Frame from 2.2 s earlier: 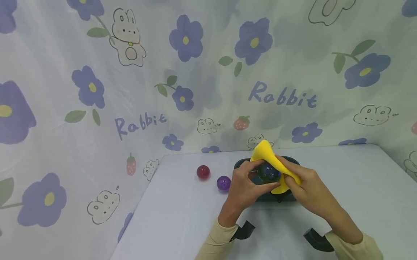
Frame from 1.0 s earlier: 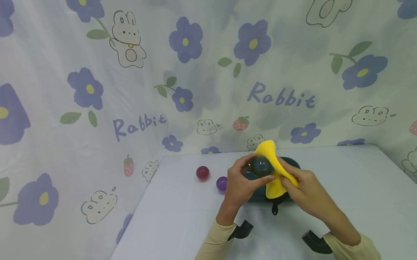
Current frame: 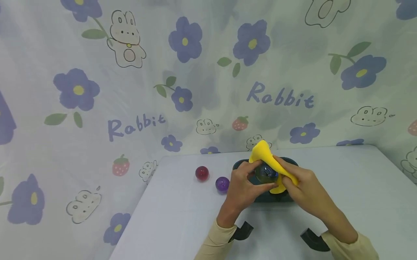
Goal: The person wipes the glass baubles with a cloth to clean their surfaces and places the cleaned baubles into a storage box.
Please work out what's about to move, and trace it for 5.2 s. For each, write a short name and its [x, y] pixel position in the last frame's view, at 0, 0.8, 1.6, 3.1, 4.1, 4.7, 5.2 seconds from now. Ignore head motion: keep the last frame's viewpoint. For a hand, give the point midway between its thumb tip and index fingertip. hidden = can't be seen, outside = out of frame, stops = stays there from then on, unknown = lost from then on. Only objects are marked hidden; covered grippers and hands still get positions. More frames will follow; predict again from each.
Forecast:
dark blue glass bauble: [267, 172] [263, 166] [258, 165] [259, 165] [264, 169] [264, 169] [260, 165]
left hand: [266, 175] [262, 167] [257, 164] [258, 165] [262, 170] [262, 170] [257, 164]

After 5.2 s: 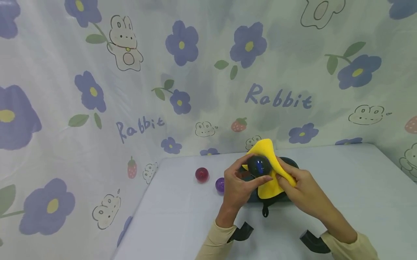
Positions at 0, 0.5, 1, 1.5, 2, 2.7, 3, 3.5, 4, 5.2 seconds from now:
dark blue glass bauble: [259, 166] [259, 168] [262, 170] [266, 172] [264, 170] [258, 167] [259, 168] [262, 173] [266, 174] [258, 168]
left hand: [257, 165] [258, 168] [261, 171] [265, 174] [262, 172] [257, 168] [257, 169] [262, 173] [264, 175] [256, 168]

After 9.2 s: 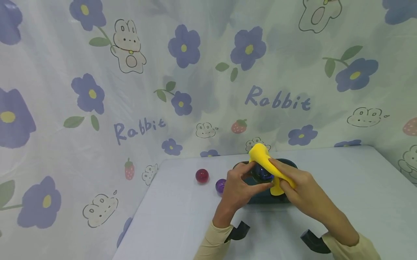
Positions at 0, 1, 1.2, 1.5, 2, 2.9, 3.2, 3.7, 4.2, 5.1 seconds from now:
dark blue glass bauble: [263, 173] [257, 168] [255, 167] [254, 168] [256, 170] [264, 174] [264, 173] [259, 169] stops
left hand: [261, 174] [256, 168] [254, 167] [254, 168] [258, 171] [264, 176] [262, 174] [257, 169] [255, 168] [258, 171]

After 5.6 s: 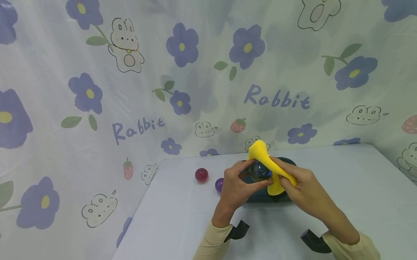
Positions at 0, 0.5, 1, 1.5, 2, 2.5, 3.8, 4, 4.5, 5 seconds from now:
dark blue glass bauble: [260, 170] [261, 172] [260, 171] [257, 170] [255, 170] [253, 170] [252, 177] [252, 178] [252, 183] [253, 184]
yellow cleaning cloth: [270, 162] [272, 163] [274, 167] [272, 171] [272, 172] [273, 172] [280, 163] stops
left hand: [259, 173] [260, 173] [258, 170] [255, 168] [253, 169] [250, 169] [247, 177] [247, 178] [247, 184] [249, 189]
right hand: [270, 168] [269, 167] [268, 168] [268, 168] [268, 168] [268, 168] [287, 153] [289, 153] [288, 153] [285, 154]

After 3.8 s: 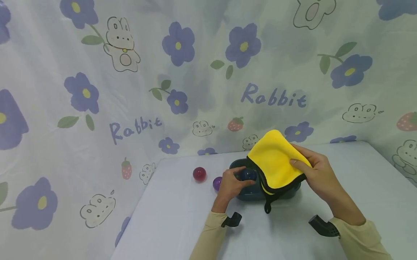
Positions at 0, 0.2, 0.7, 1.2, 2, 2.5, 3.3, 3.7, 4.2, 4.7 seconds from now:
purple glass bauble: [218, 184] [218, 184] [218, 184] [218, 184] [218, 184] [218, 184] [220, 185] [219, 185] [220, 171] [236, 167]
left hand: [244, 175] [244, 176] [244, 183] [246, 187] [217, 165] [213, 175] [215, 185] [214, 185] [215, 171] [231, 166]

